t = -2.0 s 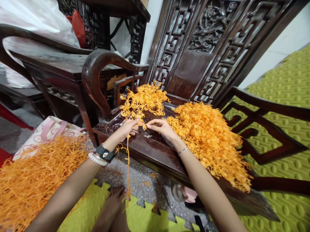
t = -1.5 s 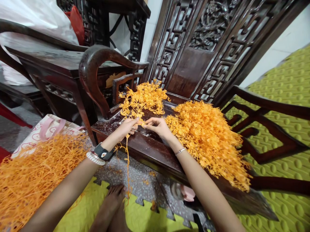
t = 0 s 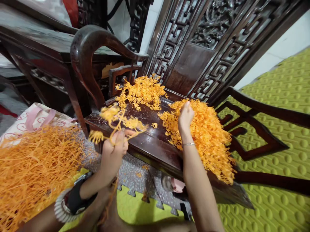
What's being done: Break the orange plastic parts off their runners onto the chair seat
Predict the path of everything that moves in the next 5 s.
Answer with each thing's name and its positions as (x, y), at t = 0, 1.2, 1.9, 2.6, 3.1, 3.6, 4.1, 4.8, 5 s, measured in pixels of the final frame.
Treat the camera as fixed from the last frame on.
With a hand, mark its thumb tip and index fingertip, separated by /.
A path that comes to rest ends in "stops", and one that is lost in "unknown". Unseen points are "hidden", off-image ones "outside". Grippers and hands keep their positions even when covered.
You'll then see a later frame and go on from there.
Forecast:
orange plastic runner with flower-shaped parts: (118, 127) (104, 128) (101, 125) (86, 124) (88, 122) (68, 120) (65, 118) (70, 122) (67, 122)
small orange plastic flower piece: (155, 125) (161, 119) hidden hidden hidden hidden hidden hidden hidden
left hand: (126, 132)/(132, 139) (114, 125)/(124, 128) (110, 121)/(121, 124) (98, 119)/(111, 121) (97, 120)/(112, 122) (77, 116)/(93, 115) (74, 114)/(92, 114) (81, 118)/(97, 118) (79, 117)/(95, 117)
right hand: (188, 99)/(182, 110) (156, 121)/(156, 122) (156, 125)/(158, 122) (151, 113)/(139, 115) (136, 106)/(133, 110) (140, 107)/(135, 110) (124, 111)/(122, 110) (122, 116)/(117, 119) (128, 118)/(125, 121)

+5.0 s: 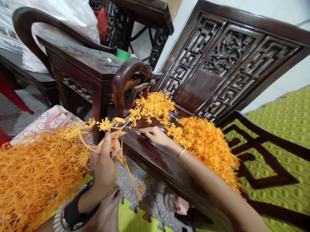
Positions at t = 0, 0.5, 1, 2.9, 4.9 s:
orange plastic runner with flower-shaped parts: (102, 135) (106, 136) (109, 136) (131, 142) (147, 189)
left hand: (111, 132)/(123, 132) (115, 133)/(126, 134) (118, 133)/(128, 135) (141, 161)/(123, 180) (148, 224)/outside
right hand: (142, 131)/(138, 134) (145, 127)/(147, 130) (149, 123)/(151, 130) (212, 143)/(183, 135) (150, 209)/(145, 203)

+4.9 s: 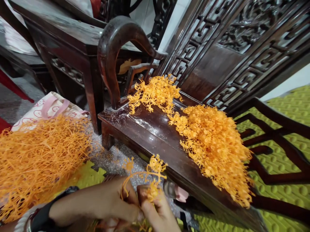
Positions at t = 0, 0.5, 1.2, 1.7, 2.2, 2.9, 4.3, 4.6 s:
orange plastic runner with flower-shaped parts: (143, 180) (142, 187) (141, 198) (134, 204) (124, 197) (129, 201) (131, 196) (132, 194)

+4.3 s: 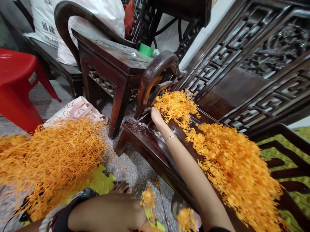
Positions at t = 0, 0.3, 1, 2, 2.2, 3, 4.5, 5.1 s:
orange plastic runner with flower-shaped parts: (155, 215) (156, 214) (159, 214) (159, 217) (158, 217) (159, 218) (162, 219) (162, 215)

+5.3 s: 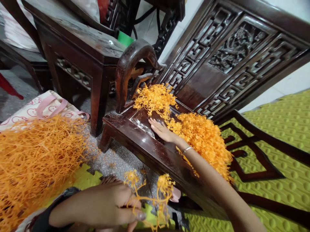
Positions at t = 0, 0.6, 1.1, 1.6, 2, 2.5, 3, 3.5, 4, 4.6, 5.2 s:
orange plastic runner with flower-shaped parts: (147, 195) (147, 188) (125, 156) (128, 152) (132, 153) (146, 162) (140, 158) (141, 157) (153, 159) (144, 159) (146, 160)
left hand: (142, 212)/(129, 231) (147, 207)/(134, 228) (139, 159)/(136, 180) (141, 154)/(138, 173) (147, 155)/(142, 175) (158, 169)/(151, 192) (151, 163)/(146, 177) (148, 164)/(147, 170) (152, 166)/(146, 184) (140, 161)/(140, 176) (146, 165)/(146, 174)
right hand: (158, 118)/(150, 115) (170, 115)/(158, 112) (169, 134)/(165, 128) (161, 124)/(160, 129) (157, 116)/(157, 119) (153, 125)/(156, 123) (145, 149)/(144, 133) (145, 143)/(143, 138) (173, 131)/(160, 128) (199, 125)/(198, 122) (162, 120)/(164, 113)

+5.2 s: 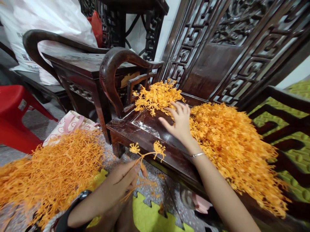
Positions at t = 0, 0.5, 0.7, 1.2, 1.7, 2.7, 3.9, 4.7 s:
orange plastic runner with flower-shaped parts: (143, 161) (148, 167) (145, 162) (144, 161) (144, 161) (153, 167) (144, 156) (125, 148)
left hand: (140, 165)/(145, 176) (144, 174)/(146, 189) (141, 170)/(146, 184) (141, 167)/(145, 182) (143, 166)/(145, 181) (148, 171)/(150, 191) (139, 159)/(129, 179) (114, 152)/(111, 175)
right hand: (161, 119)/(163, 111) (144, 135)/(140, 127) (153, 121)/(150, 119) (156, 121)/(158, 123) (149, 134)/(143, 136) (140, 143)/(138, 149) (145, 136)/(162, 142) (153, 128)/(138, 145)

